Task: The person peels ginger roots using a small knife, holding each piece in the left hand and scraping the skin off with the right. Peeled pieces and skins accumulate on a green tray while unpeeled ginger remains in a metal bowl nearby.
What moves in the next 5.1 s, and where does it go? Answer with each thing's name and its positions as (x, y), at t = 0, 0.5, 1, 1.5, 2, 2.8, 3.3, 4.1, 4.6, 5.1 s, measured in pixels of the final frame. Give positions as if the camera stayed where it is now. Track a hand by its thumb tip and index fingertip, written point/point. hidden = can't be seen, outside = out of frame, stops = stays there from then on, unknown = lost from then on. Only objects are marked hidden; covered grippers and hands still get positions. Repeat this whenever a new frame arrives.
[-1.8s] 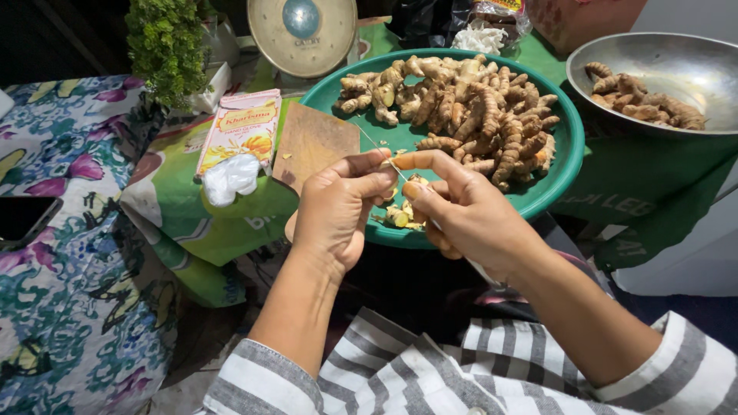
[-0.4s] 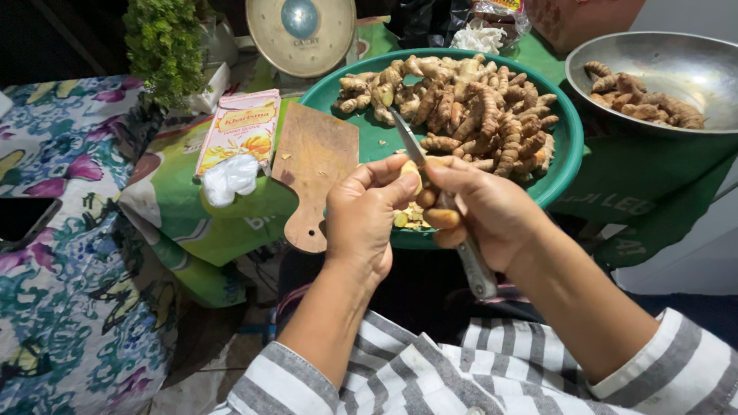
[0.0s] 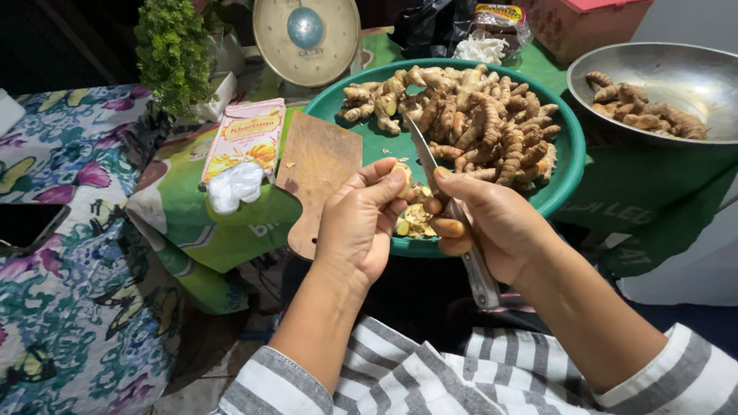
small metal knife: (447, 204) (432, 212) (430, 220) (428, 216) (445, 211) (431, 221) (428, 208) (485, 197) (512, 185) (519, 189)
small peeled ginger piece: (401, 175) (397, 172) (396, 180) (396, 182) (404, 189) (385, 172) (399, 177) (377, 190) (375, 196) (381, 183)
left hand: (397, 174)/(390, 164) (395, 184)/(389, 167) (394, 184)/(390, 171) (394, 184)/(388, 171) (396, 187)/(394, 173) (380, 181)/(371, 168) (393, 184)/(383, 173) (383, 198)/(375, 180) (374, 198)/(380, 186) (409, 228)/(413, 209)
right hand: (442, 174)/(434, 189) (422, 204)/(402, 174) (413, 203)/(400, 187) (419, 206)/(402, 184) (436, 180)/(422, 188) (419, 207)/(398, 178) (410, 198)/(405, 188) (483, 162)/(466, 177) (490, 161)/(475, 174) (495, 168)/(490, 183)

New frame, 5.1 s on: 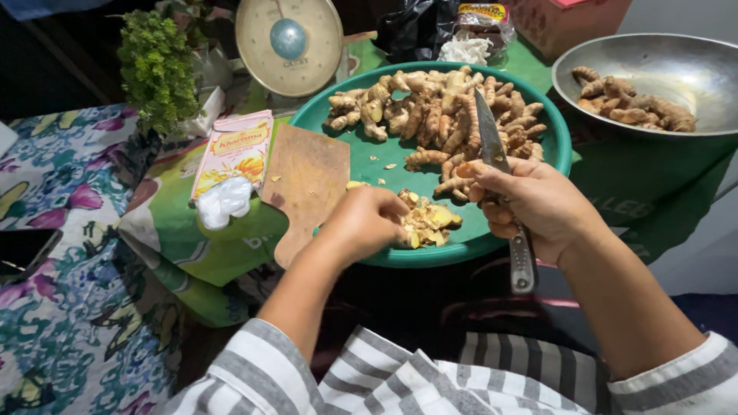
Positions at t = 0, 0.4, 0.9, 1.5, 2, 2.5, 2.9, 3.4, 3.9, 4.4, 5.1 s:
small metal knife: (503, 190) (501, 190) (501, 191) (485, 204) (438, 208) (450, 198) (472, 191) (482, 190) (483, 186) (443, 200) (438, 201)
small peeled ginger piece: (367, 192) (375, 181) (375, 176) (355, 175) stops
small yellow ginger chunk: (356, 186) (356, 186) (356, 186) (372, 181) (385, 178) (388, 189) (363, 186) (381, 189) (407, 193) (390, 157) (381, 153)
left hand: (399, 234)/(403, 214) (367, 193)/(376, 181) (361, 183)/(373, 158) (377, 206)/(382, 193) (393, 179)/(392, 157) (408, 179)/(398, 155) (365, 175)/(366, 168) (396, 185)/(388, 184) (419, 189)/(418, 173) (393, 155)/(392, 142) (388, 157)/(391, 134)
right hand: (478, 171)/(475, 186) (482, 175)/(471, 187) (476, 169)/(472, 191) (475, 173)/(459, 175) (428, 190)/(410, 161) (447, 175)/(424, 168) (468, 163)/(449, 167) (480, 163)/(467, 172) (480, 158)/(459, 150) (430, 184)/(421, 139) (431, 194)/(412, 149)

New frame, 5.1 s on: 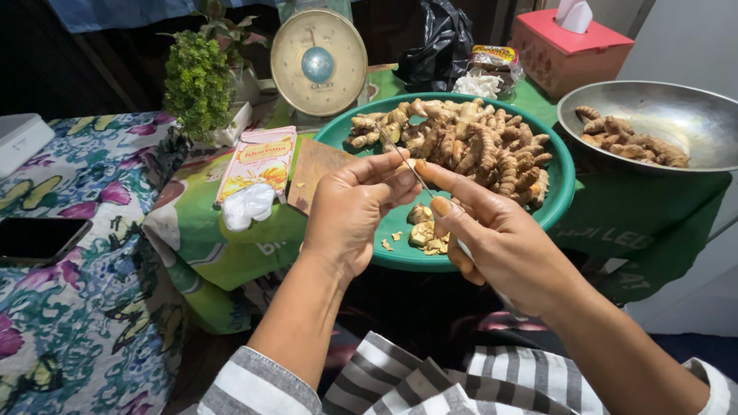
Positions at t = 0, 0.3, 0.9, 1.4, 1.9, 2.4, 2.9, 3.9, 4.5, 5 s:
small metal knife: (447, 219) (444, 217) (452, 217) (452, 226) (451, 220) (469, 222) (453, 230) (441, 235) stops
small yellow ginger chunk: (408, 165) (405, 169) (414, 172) (413, 175) (414, 183) (416, 191) (413, 191) stops
left hand: (401, 177)/(406, 156) (405, 177)/(406, 158) (411, 184)/(417, 165) (416, 185)/(416, 173) (418, 188)/(421, 178) (406, 190)/(412, 178) (407, 191)/(409, 178) (409, 191)/(408, 183) (414, 197)/(416, 189) (410, 195)/(411, 189)
right hand: (442, 212)/(425, 170) (439, 214)/(418, 177) (434, 204)/(415, 175) (438, 203)/(420, 185) (444, 201)/(425, 188) (470, 185)/(451, 192) (446, 206)/(440, 205) (426, 215)/(412, 195) (428, 211)/(420, 198) (425, 207)/(414, 198)

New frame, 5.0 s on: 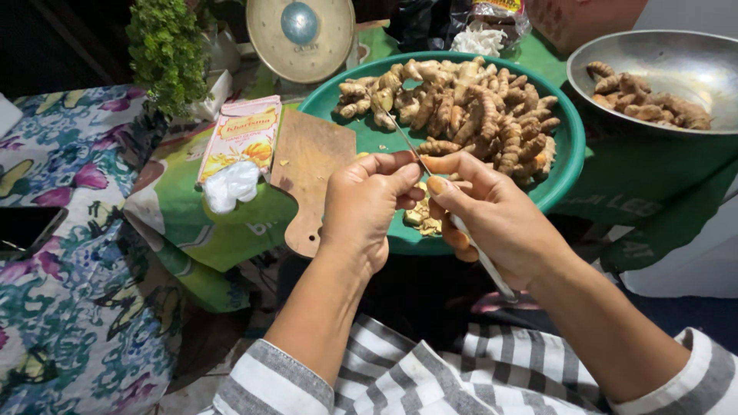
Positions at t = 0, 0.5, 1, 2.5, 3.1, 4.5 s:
small metal knife: (447, 206) (450, 205) (452, 203) (437, 215) (438, 207) (432, 216)
small yellow ginger chunk: (415, 168) hidden hidden (400, 165) (404, 164) (389, 164)
left hand: (415, 168)/(415, 161) (413, 165)/(415, 157) (417, 163)/(420, 159) (400, 172)/(398, 161) (407, 169)/(402, 160) (380, 168)/(377, 156)
right hand: (432, 182)/(419, 171) (436, 185)/(424, 170) (447, 182)/(426, 160) (423, 196)/(406, 173) (425, 185)/(414, 168) (422, 201)/(406, 165)

